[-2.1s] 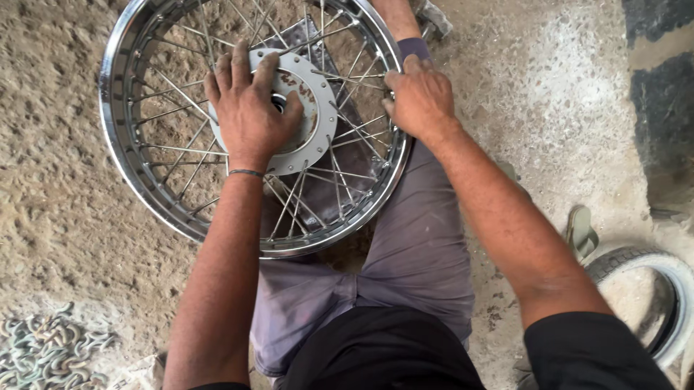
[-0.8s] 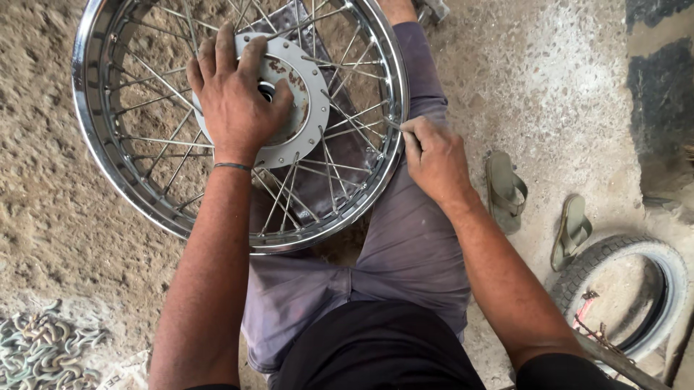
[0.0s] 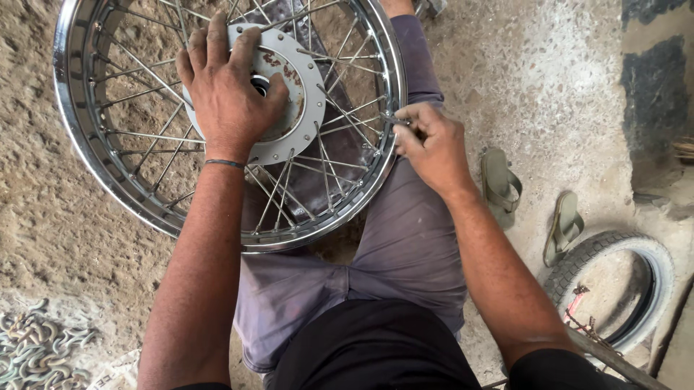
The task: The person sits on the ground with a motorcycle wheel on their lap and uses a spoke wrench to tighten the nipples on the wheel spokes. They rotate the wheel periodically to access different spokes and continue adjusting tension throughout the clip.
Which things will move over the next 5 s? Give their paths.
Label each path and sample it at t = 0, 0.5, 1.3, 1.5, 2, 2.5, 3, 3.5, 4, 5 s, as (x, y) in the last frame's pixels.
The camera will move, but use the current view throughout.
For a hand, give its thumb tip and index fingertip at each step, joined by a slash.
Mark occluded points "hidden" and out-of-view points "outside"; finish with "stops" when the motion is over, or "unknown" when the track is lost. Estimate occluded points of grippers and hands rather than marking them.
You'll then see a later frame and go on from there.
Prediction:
small metal spoke wrench: (403, 122) (380, 59) (408, 131) (404, 134) (375, 50) (406, 116) (404, 114) (371, 52) (403, 112) (408, 120)
right hand: (398, 128)/(399, 119) (373, 63)/(375, 65) (407, 131)/(413, 130) (402, 132)/(408, 129) (371, 51)/(376, 49) (406, 111)/(413, 109) (402, 113)/(406, 112) (367, 45)/(374, 45) (401, 105)/(407, 107) (403, 115)/(408, 119)

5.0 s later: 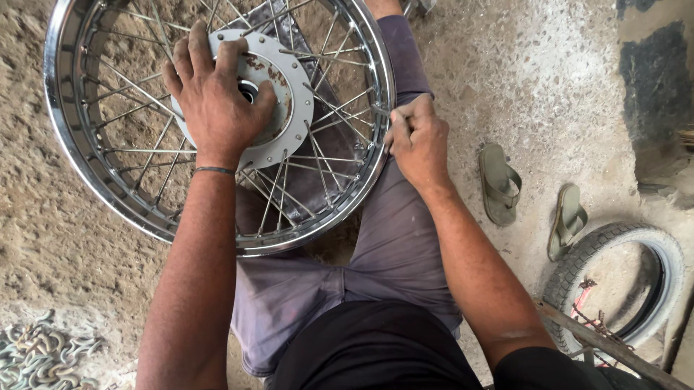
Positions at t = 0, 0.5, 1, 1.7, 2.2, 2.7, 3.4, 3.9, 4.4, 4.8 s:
chrome spoked motorcycle wheel: (234, 96) (242, 102) (237, 101) (243, 103) (247, 102) (245, 100) (247, 101) (247, 102) (246, 105) (248, 100)
small metal spoke wrench: (398, 119) (381, 109) (378, 120) (400, 143) (378, 169) (374, 94) (391, 146) (387, 145) (370, 38) (409, 90)
left hand: (259, 88)/(242, 48) (265, 89)/(246, 47) (261, 87)/(243, 49) (273, 98)/(268, 66) (283, 92)/(268, 70) (275, 92)/(268, 57) stops
right hand: (393, 115)/(398, 119) (367, 101)/(388, 116) (366, 125)/(376, 127) (393, 144)/(389, 143) (374, 167)/(373, 164) (376, 92)/(383, 91) (390, 145)/(394, 143) (385, 144)/(391, 142) (363, 37)/(381, 56) (416, 85)/(417, 87)

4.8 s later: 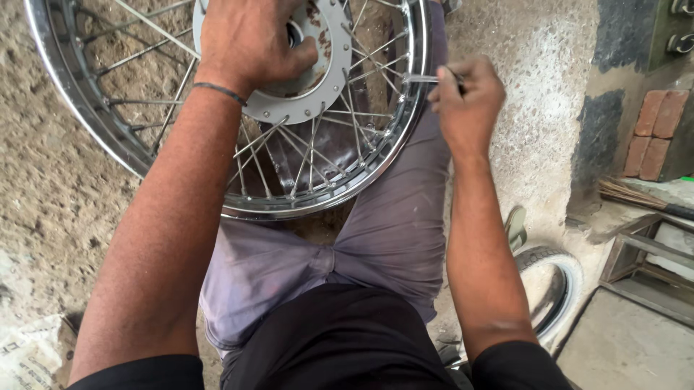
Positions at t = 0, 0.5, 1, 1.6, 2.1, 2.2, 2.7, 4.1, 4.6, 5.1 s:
chrome spoked motorcycle wheel: (262, 41) (266, 41) (264, 44) (266, 45) (265, 46) (265, 48) (264, 45) (268, 48) (270, 47) (274, 50)
small metal spoke wrench: (429, 79) (419, 123) (404, 117) (422, 62) (420, 117) (414, 116) (414, 110) (417, 119) (417, 115) (436, 71)
right hand: (437, 76)/(439, 78) (415, 117)/(423, 118) (400, 102)/(406, 108) (415, 53)/(424, 58) (416, 112)/(421, 110) (409, 114)/(415, 112) (409, 109)/(411, 107) (415, 124)/(417, 124) (412, 119)/(414, 115) (433, 66)/(435, 57)

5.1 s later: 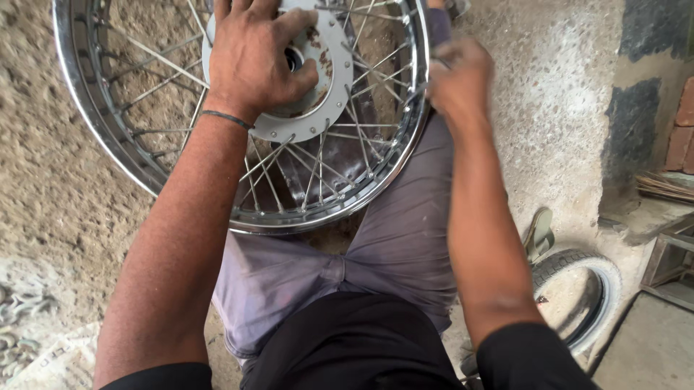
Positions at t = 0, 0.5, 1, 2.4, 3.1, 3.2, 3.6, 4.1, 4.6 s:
small metal spoke wrench: (434, 74) (425, 113) (411, 131) (407, 125) (433, 77) (432, 91) (424, 116) (421, 118) (404, 117)
left hand: (296, 63)/(302, 26) (298, 64)/(301, 26) (292, 60)/(299, 23) (293, 61)/(300, 23) (293, 61)/(294, 23) (295, 63)/(298, 22) (292, 63)/(299, 24) (291, 63)/(299, 24) (306, 63)/(302, 5)
right hand: (430, 69)/(432, 60) (434, 110)/(435, 106) (411, 125)/(414, 121) (405, 121)/(410, 116) (447, 61)/(445, 57) (445, 88)/(444, 86) (422, 114)/(425, 114) (419, 117)/(421, 116) (399, 107)/(407, 110)

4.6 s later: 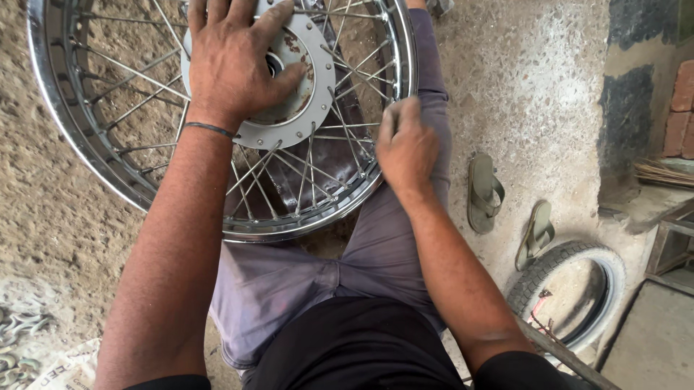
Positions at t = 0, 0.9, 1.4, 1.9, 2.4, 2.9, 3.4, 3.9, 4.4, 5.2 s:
chrome spoked motorcycle wheel: (250, 71) (250, 71) (254, 76) (253, 74) (255, 74) (257, 73) (251, 72) (243, 72) (230, 74) (240, 76)
small metal spoke wrench: (394, 117) (414, 80) (415, 115) (401, 125) (415, 75) (417, 75) (422, 95) (429, 87) (426, 94) (404, 110)
left hand: (290, 70)/(282, 13) (283, 65)/(288, 26) (288, 70)/(291, 30) (287, 67)/(290, 26) (290, 69)/(292, 30) (287, 70)/(289, 30) (285, 69)/(293, 34) (368, 104)/(373, 96) (367, 92)/(377, 95) (295, 44)/outside
right hand: (388, 108)/(397, 110) (419, 68)/(421, 66) (420, 112)/(423, 110) (399, 119)/(403, 117) (416, 34)/(427, 60) (412, 71)/(414, 70) (430, 90)/(428, 88) (465, 78)/(446, 86) (457, 84)/(441, 91) (410, 108)/(407, 104)

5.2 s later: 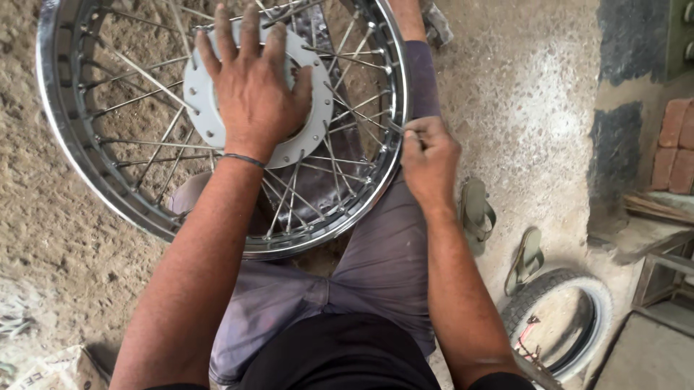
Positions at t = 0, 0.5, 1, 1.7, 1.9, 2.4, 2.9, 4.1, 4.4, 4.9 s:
small metal spoke wrench: (404, 132) (400, 68) (391, 149) (413, 129) (406, 133) (403, 109) (409, 128) (376, 158) (416, 79) (392, 145)
right hand: (409, 131)/(407, 127) (398, 64)/(403, 57) (387, 144)/(390, 140) (407, 120)/(411, 119) (399, 126)/(406, 125) (393, 108)/(397, 111) (398, 123)/(404, 122) (365, 158)/(374, 151) (415, 69)/(411, 79) (373, 144)/(381, 139)

